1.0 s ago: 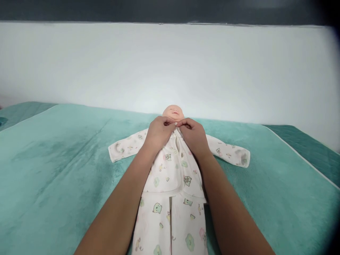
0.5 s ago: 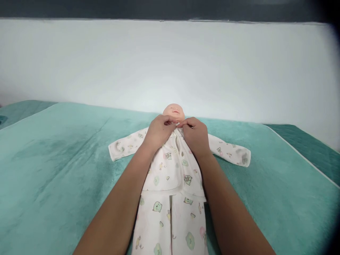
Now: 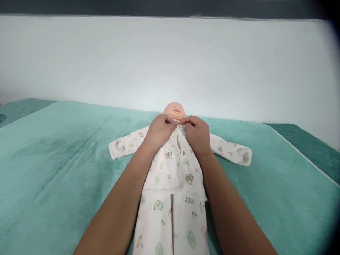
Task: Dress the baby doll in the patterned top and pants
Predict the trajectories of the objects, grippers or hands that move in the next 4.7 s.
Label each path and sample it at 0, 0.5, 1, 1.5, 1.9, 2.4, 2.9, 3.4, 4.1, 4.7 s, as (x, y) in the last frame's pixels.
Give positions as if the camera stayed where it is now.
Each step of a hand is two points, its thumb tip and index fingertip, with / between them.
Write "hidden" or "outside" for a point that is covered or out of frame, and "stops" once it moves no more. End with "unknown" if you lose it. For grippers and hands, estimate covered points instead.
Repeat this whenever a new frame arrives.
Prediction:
left hand: (178, 123)/(175, 125) (176, 121)/(170, 127) (173, 119)/(173, 120) (174, 120)/(175, 120) (168, 122)/(177, 122) (168, 122)/(175, 123) (168, 121)/(176, 121) (168, 123)/(173, 120) (176, 132)/(176, 135) (177, 129)/(176, 134)
right hand: (189, 126)/(180, 125) (189, 126)/(179, 126) (188, 125)/(177, 124) (187, 125)/(179, 122) (189, 125)/(180, 125) (188, 125)/(177, 126) (189, 125)/(180, 123) (181, 124)/(186, 131) (179, 134)/(186, 142) (180, 131)/(183, 136)

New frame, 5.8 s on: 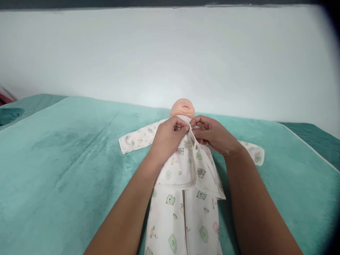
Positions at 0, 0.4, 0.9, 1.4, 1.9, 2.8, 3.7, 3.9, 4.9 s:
left hand: (188, 127)/(188, 130) (189, 128)/(188, 126) (187, 128)/(186, 124) (188, 130)/(188, 128) (192, 146)/(189, 150) (189, 134)/(193, 131) (195, 150)/(191, 154) (197, 142)/(193, 146) (203, 147)/(195, 148)
right hand: (191, 134)/(192, 127) (189, 133)/(192, 127) (190, 128)/(191, 125) (191, 122)/(194, 127) (194, 149)/(203, 155) (195, 150)/(204, 158) (197, 143)/(204, 156) (201, 141)/(207, 152) (198, 142)/(204, 155)

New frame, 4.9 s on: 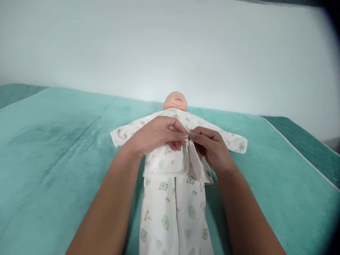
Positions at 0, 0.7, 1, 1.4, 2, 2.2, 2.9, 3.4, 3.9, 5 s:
left hand: (192, 136)/(186, 138) (193, 136)/(184, 138) (191, 137)/(184, 136) (190, 136)/(185, 134) (187, 137)/(186, 136) (187, 140)/(185, 139) (175, 118)/(176, 119) (165, 113)/(166, 116) (162, 112)/(164, 116) (124, 143)/(121, 130)
right hand: (189, 133)/(194, 145) (185, 143)/(188, 139) (185, 145)/(188, 139) (185, 144)/(189, 138) (189, 137)/(189, 137) (189, 136)/(189, 137) (192, 130)/(189, 123) (175, 148)/(171, 139) (166, 169)/(168, 178) (212, 137)/(215, 127)

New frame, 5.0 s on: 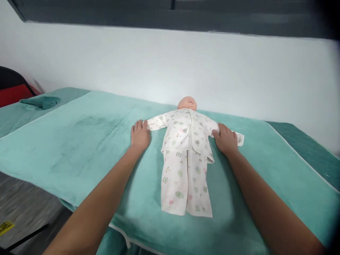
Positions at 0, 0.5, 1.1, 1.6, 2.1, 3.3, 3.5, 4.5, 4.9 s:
left hand: (147, 130)/(145, 121) (139, 127)/(138, 117) (140, 140)/(139, 130) (137, 152)/(138, 140) (138, 151)/(140, 142) (139, 157)/(145, 153) (138, 184)/(141, 173) outside outside
right hand: (215, 130)/(218, 124) (234, 137)/(233, 134) (238, 148)/(246, 144) (213, 213)/(217, 190) (204, 225)/(205, 226) outside outside outside outside

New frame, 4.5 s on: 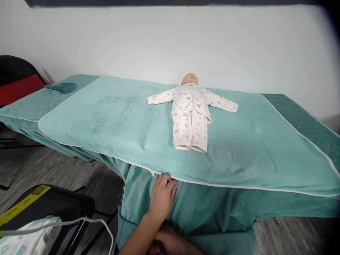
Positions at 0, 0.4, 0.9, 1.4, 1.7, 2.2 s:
left hand: (174, 184)/(176, 186) (163, 197)/(165, 200) (145, 227)/(145, 228) (144, 217)/(143, 219) stops
right hand: (148, 239)/(150, 238) (150, 243)/(153, 244) (184, 202)/(182, 199) (178, 196)/(176, 197) (180, 193)/(178, 196) (189, 209)/(187, 215)

